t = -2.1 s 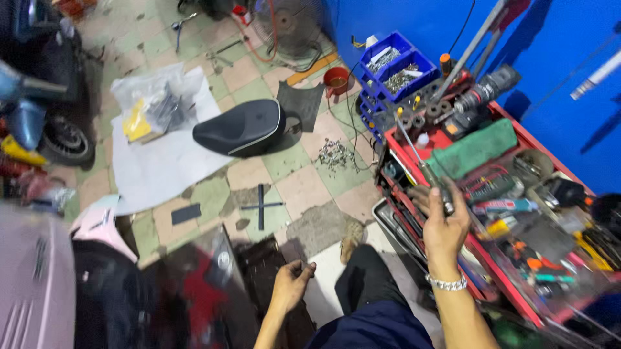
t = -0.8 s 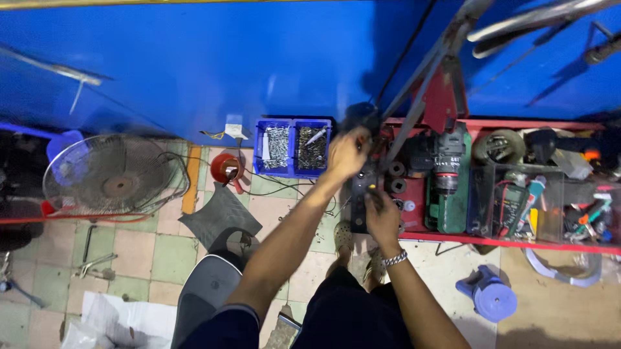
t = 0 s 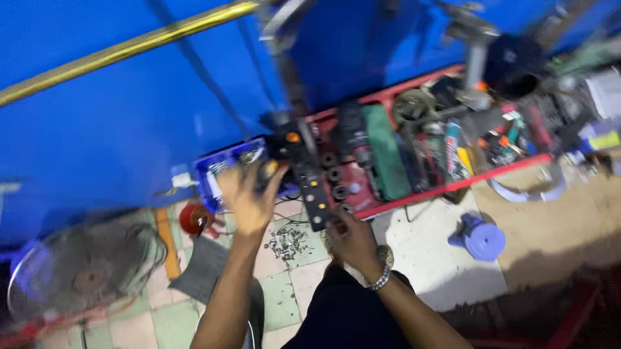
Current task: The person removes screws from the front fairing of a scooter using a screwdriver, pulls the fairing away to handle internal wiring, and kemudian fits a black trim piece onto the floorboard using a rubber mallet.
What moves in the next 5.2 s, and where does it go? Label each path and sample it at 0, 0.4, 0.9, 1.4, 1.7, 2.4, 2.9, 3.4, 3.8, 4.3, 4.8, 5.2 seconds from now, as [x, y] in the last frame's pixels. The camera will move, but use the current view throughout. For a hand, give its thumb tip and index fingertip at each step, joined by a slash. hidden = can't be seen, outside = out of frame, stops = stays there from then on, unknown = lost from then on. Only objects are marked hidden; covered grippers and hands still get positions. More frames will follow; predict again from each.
red-handled screwdriver: [270, 170] [402, 281] outside outside outside outside hidden hidden hidden hidden hidden hidden
left hand: [284, 173]/[261, 161] [419, 286]/[408, 262] [604, 295]/[613, 293] outside outside outside outside unknown
right hand: [326, 224]/[330, 211] [388, 296]/[387, 286] outside outside outside outside unknown

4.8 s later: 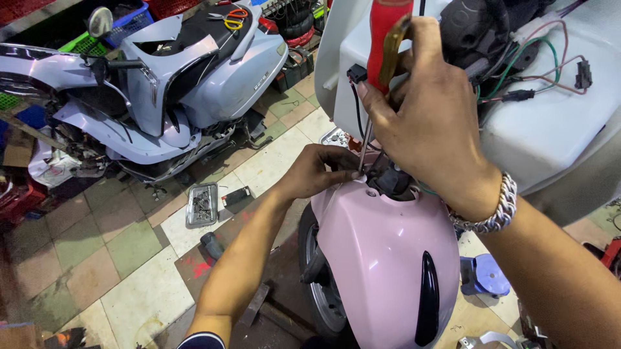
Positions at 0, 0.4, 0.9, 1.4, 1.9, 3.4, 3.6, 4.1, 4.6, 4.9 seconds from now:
red-handled screwdriver: [380, 73] [377, 86] [368, 88] [383, 91] [398, 82] [416, 70] [413, 84] [393, 100] [387, 97] [385, 95]
left hand: [356, 178]/[359, 168] [355, 181]/[360, 171] [361, 172]/[364, 159] [357, 186]/[355, 175] [350, 181]/[356, 177] [356, 175]/[357, 173] [347, 179]/[363, 169] [363, 168]/[368, 155] stops
right hand: [358, 85]/[396, 36] [375, 70]/outside [382, 43]/[386, 19] [368, 53]/[398, 26] [419, 20]/[433, 34] [471, 20]/[481, 30] [434, 34]/[447, 40] [386, 51]/[419, 39] [380, 48]/[400, 39] [389, 40]/[397, 37]

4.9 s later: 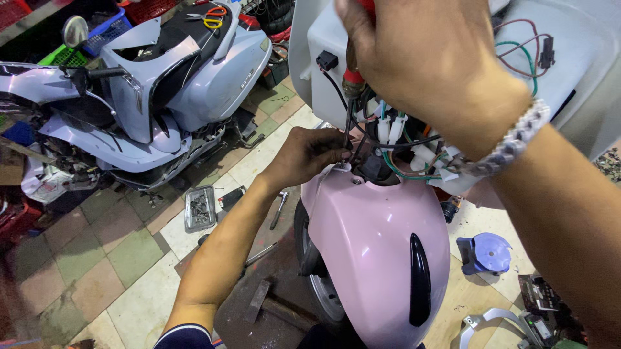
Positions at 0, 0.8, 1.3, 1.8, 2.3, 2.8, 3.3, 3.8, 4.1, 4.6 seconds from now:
red-handled screwdriver: [354, 73] [361, 72] [365, 72] [371, 71] [384, 70] [383, 62] [379, 67] [373, 71] [373, 74] [377, 75]
left hand: [346, 156]/[350, 143] [348, 156]/[349, 145] [350, 156]/[349, 146] [350, 152]/[349, 146] [352, 149]/[354, 141] [353, 147]/[355, 137] [354, 144]/[356, 135] [354, 146]/[352, 140] stops

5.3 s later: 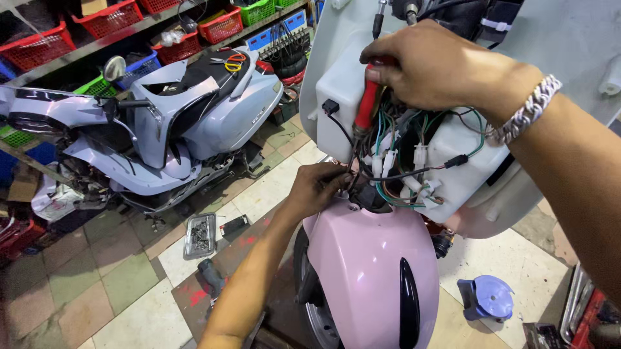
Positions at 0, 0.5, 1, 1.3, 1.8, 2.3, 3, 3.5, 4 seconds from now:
red-handled screwdriver: [366, 109] [368, 106] [367, 111] [366, 110] [357, 123] [360, 124] hidden hidden [268, 257]
left hand: [347, 178]/[348, 170] [347, 180]/[350, 173] [347, 180]/[348, 175] [344, 186]/[347, 182] [348, 179]/[346, 172] [347, 181]/[346, 175] [288, 261]/[292, 263] [299, 314]/[298, 309] [294, 215]/[294, 213]
right hand: [367, 74]/[370, 58] [376, 75]/[377, 54] [362, 70]/[396, 73] [365, 75]/[374, 71] [355, 89]/[380, 87] [356, 87]/[383, 84] [474, 281]/[499, 261] outside [256, 253]/[267, 236]

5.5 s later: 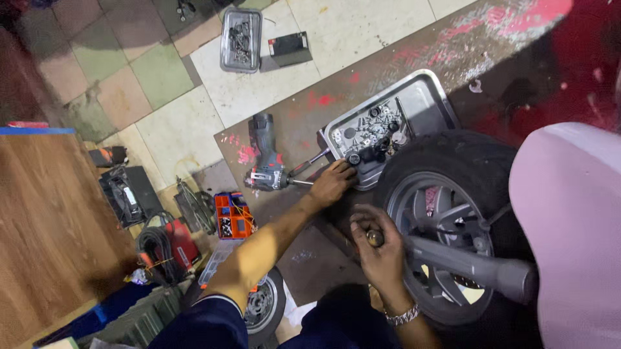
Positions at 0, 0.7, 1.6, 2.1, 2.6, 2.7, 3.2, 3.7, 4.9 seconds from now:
red-handled screwdriver: [374, 237] [379, 280] hidden hidden hidden hidden outside outside outside
metal tray of screws and parts: [388, 126] [373, 131] [373, 131] hidden hidden hidden hidden hidden hidden
front wheel with pink fender: [543, 233] [543, 233] [543, 233] [507, 227] [511, 225] [521, 231] hidden hidden hidden
left hand: [348, 189]/[357, 179] [348, 143]/[349, 141] [379, 260]/[379, 256] [361, 220]/[360, 218] [356, 150]/[355, 147] [354, 146]/[353, 141] [379, 253]/[372, 240] outside outside
right hand: [354, 226]/[357, 209] [354, 277]/[353, 254] outside outside/[385, 299] [356, 277]/[375, 229] [357, 280]/[377, 230] outside outside outside

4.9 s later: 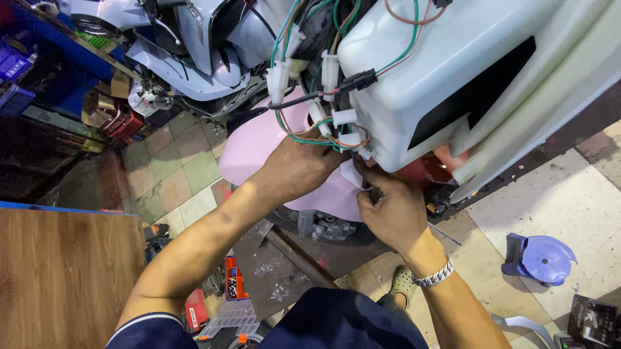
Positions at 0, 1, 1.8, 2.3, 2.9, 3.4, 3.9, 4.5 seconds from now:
red-handled screwdriver: [376, 196] [385, 200] [275, 228] [234, 124] [299, 90] [311, 89] [353, 83] [369, 90]
wire bundle with white connectors: [310, 102] [310, 102] [360, 105] [379, 43] outside outside hidden hidden
left hand: [339, 162]/[354, 144] [329, 178]/[333, 159] [277, 259]/[286, 217] [253, 145]/[222, 93] [319, 121]/[281, 62] [332, 121]/[299, 59] [369, 122]/[330, 56] [386, 117]/[359, 67]
right hand: [364, 191]/[356, 159] [370, 199]/[365, 166] [373, 135]/[381, 64] unknown

